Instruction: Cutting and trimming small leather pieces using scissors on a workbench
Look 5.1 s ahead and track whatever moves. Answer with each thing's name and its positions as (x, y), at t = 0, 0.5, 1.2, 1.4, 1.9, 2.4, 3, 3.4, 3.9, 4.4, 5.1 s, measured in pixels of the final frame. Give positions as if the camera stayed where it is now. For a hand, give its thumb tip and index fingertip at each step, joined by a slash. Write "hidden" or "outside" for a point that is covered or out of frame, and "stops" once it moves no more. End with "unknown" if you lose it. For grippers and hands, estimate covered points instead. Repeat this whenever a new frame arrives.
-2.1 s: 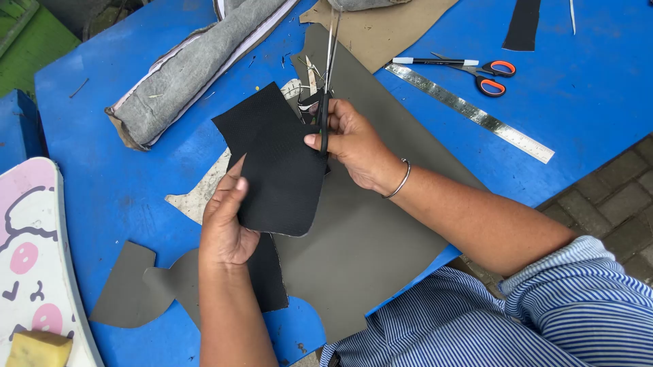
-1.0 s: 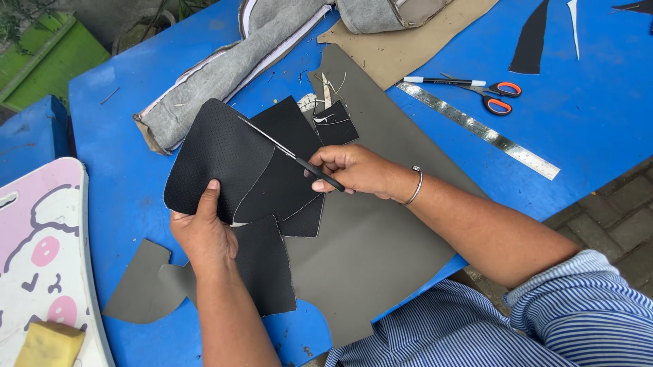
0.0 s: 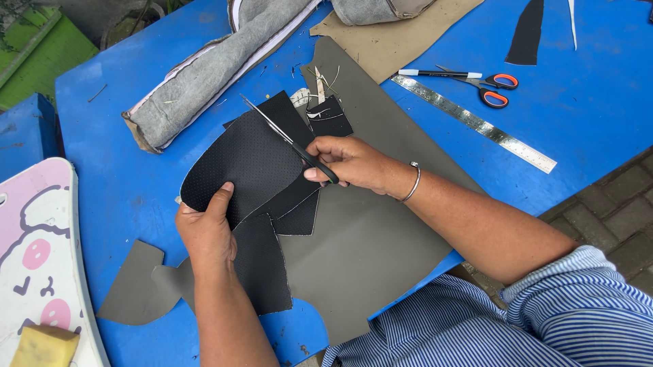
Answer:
rounded black perforated leather piece: (243, 165) (249, 173) (276, 170) (268, 160) (191, 172) (202, 179) (215, 175) (223, 183) (228, 184) (227, 190) (240, 190)
black-handled scissors: (295, 146) (296, 141) (331, 106) (333, 104) (289, 172) (281, 177) (284, 174) (282, 177) (284, 180) (286, 173) (286, 180)
left hand: (230, 178)/(215, 175) (239, 183)/(224, 177) (203, 180)/(235, 162) (293, 182)/(275, 155) (212, 182)/(184, 172) (217, 181)/(197, 173) (232, 173)/(212, 165) (238, 182)/(219, 175) (243, 186)/(226, 176) (237, 193)/(227, 181) (254, 191)/(239, 180)
right hand: (306, 175)/(303, 166) (308, 171)/(306, 160) (311, 146)/(317, 128) (308, 145)/(317, 124) (300, 198)/(295, 188) (298, 202)/(293, 193) (301, 201)/(297, 193) (300, 205)/(297, 195) (301, 206)/(298, 197) (301, 198)/(299, 192) (301, 206)/(300, 199)

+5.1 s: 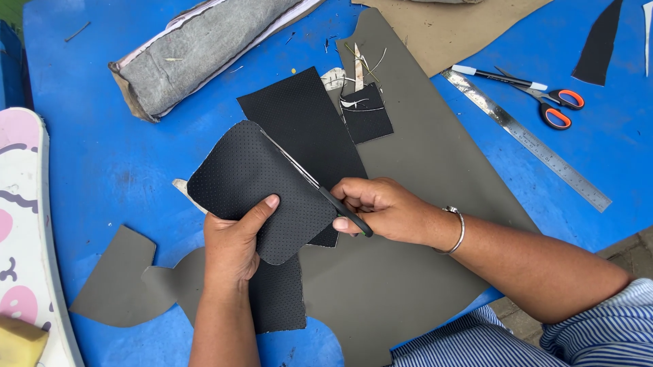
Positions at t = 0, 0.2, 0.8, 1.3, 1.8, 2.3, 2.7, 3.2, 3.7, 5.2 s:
rounded black perforated leather piece: (261, 191) (261, 193) (270, 201) (296, 218) (305, 177) (233, 161) (233, 163) (243, 168) (260, 179) (305, 178)
black-handled scissors: (319, 188) (320, 185) (321, 180) (333, 157) (396, 108) (329, 167) (327, 170) (326, 170) (333, 165) (392, 115)
left hand: (278, 195)/(260, 178) (278, 200)/(260, 181) (286, 204)/(271, 182) (307, 227)/(298, 200) (241, 202)/(287, 163) (236, 186)/(218, 187) (235, 190)/(217, 189) (241, 188)/(223, 188) (251, 205)/(227, 182) (232, 249)/(292, 233)
right hand: (335, 222)/(332, 211) (334, 222)/(331, 210) (337, 217)/(332, 208) (338, 198)/(330, 182) (361, 153)/(369, 127) (343, 204)/(334, 181) (342, 205)/(335, 189) (340, 209)/(334, 194) (348, 202)/(337, 191) (359, 162)/(362, 140)

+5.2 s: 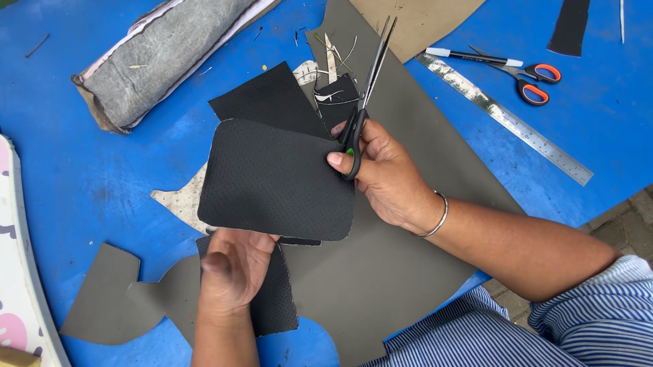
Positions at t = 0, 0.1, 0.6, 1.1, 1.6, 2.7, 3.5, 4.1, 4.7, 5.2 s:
rounded black perforated leather piece: (279, 180) (276, 187) (196, 193) (218, 191) (240, 198) (291, 232) (260, 178) (190, 149) (211, 163) (214, 166)
black-handled scissors: (362, 107) (354, 118) (296, 192) (297, 189) (298, 181) (339, 135) (325, 121) (289, 166) stops
left hand: (206, 262)/(271, 238) (294, 236)/(285, 189) (200, 201)/(161, 192) (234, 205)/(198, 189) (255, 216)/(232, 186) (290, 245)/(283, 209) (251, 192)/(230, 182) (183, 172)/(156, 167) (200, 180)/(177, 177) (193, 174)/(175, 174)
right hand: (332, 159)/(335, 135) (325, 171)/(328, 146) (319, 227)/(311, 206) (317, 223)/(309, 208) (321, 217)/(314, 206) (326, 194)/(315, 154) (305, 178)/(313, 139) (304, 199)/(300, 179) (305, 198)/(303, 186) (306, 200)/(302, 188)

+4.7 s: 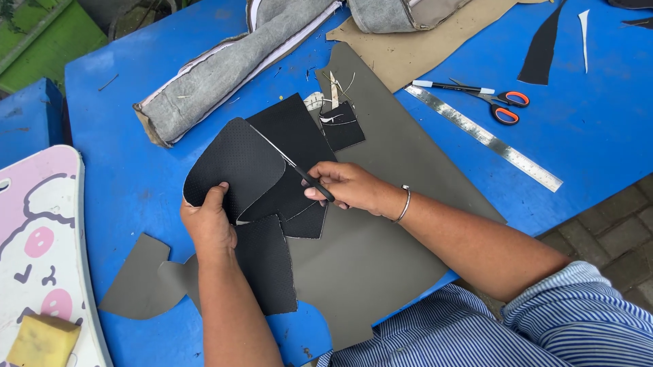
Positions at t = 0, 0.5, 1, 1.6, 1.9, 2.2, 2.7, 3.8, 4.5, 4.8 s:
rounded black perforated leather piece: (235, 167) (236, 168) (244, 168) (252, 173) (255, 176) (285, 197) (260, 157) (246, 165) (263, 172) (263, 176)
black-handled scissors: (296, 167) (297, 165) (299, 162) (301, 159) (302, 157) (326, 132) (313, 140) (296, 165) (301, 157) (302, 155)
left hand: (225, 180)/(208, 176) (220, 173)/(207, 173) (228, 174)/(216, 174) (234, 176)/(223, 175) (237, 181)/(226, 177) (273, 189)/(263, 178) (276, 173)/(246, 150) (260, 179)/(234, 163) (275, 189)/(256, 168) (274, 193)/(258, 172)
right hand: (306, 193)/(306, 186) (307, 194)/(305, 187) (306, 189)/(304, 183) (310, 186)/(307, 182) (313, 187)/(311, 178) (310, 179)/(312, 147) (304, 186)/(307, 157) (308, 196)/(305, 186) (311, 184)/(310, 180) (312, 182)/(310, 178)

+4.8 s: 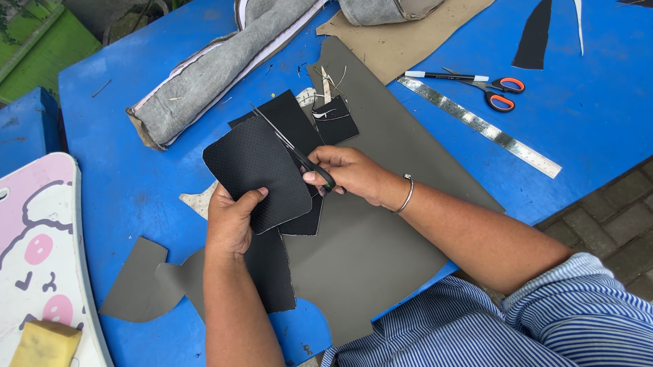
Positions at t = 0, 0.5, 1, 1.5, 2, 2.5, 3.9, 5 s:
rounded black perforated leather piece: (257, 172) (256, 178) (256, 185) (288, 211) (284, 170) (225, 169) (266, 193) (212, 165)
black-handled scissors: (294, 150) (295, 152) (298, 150) (318, 125) (332, 111) (288, 163) (304, 135) (280, 173)
left hand: (269, 189)/(251, 169) (270, 195)/(257, 176) (264, 202)/(257, 184) (283, 225)/(284, 205) (277, 176)/(252, 154) (209, 174)/(187, 175) (250, 193)/(233, 183) (226, 172)/(192, 161)
right hand: (305, 176)/(304, 172) (306, 178)/(305, 175) (313, 175)/(311, 170) (308, 174)/(309, 139) (314, 155)/(324, 127) (299, 190)/(296, 184) (305, 178)/(302, 154) (297, 204)/(294, 194)

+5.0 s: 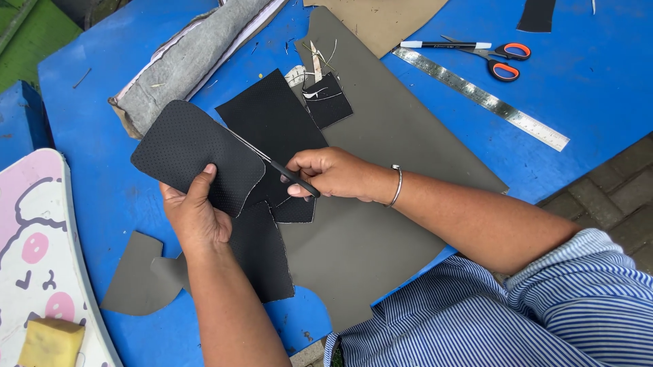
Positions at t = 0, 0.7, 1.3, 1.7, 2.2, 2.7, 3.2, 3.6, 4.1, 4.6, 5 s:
rounded black perforated leather piece: (198, 156) (221, 159) (237, 164) (245, 168) (277, 213) (273, 171) (216, 181) (215, 182) (218, 180) (224, 188) (233, 193)
black-handled scissors: (270, 161) (275, 150) (278, 146) (280, 142) (309, 115) (323, 97) (281, 162) (283, 164) (279, 162) (279, 162) (281, 155)
left hand: (214, 162)/(177, 153) (235, 162)/(201, 150) (248, 169)/(220, 154) (257, 175)/(233, 157) (283, 221)/(276, 185) (265, 178)/(253, 160) (197, 193)/(179, 189) (197, 190)/(179, 188) (198, 187)/(184, 186) (207, 192)/(194, 189) (214, 194)/(201, 191)
right hand: (290, 192)/(287, 181) (290, 179)/(290, 172) (294, 175)/(293, 169) (295, 170)/(295, 166) (299, 167)/(295, 134) (302, 144)/(310, 116) (296, 189)/(296, 177) (299, 193)/(296, 178) (290, 189)/(288, 183) (294, 192)/(291, 183) (294, 186)/(291, 178)

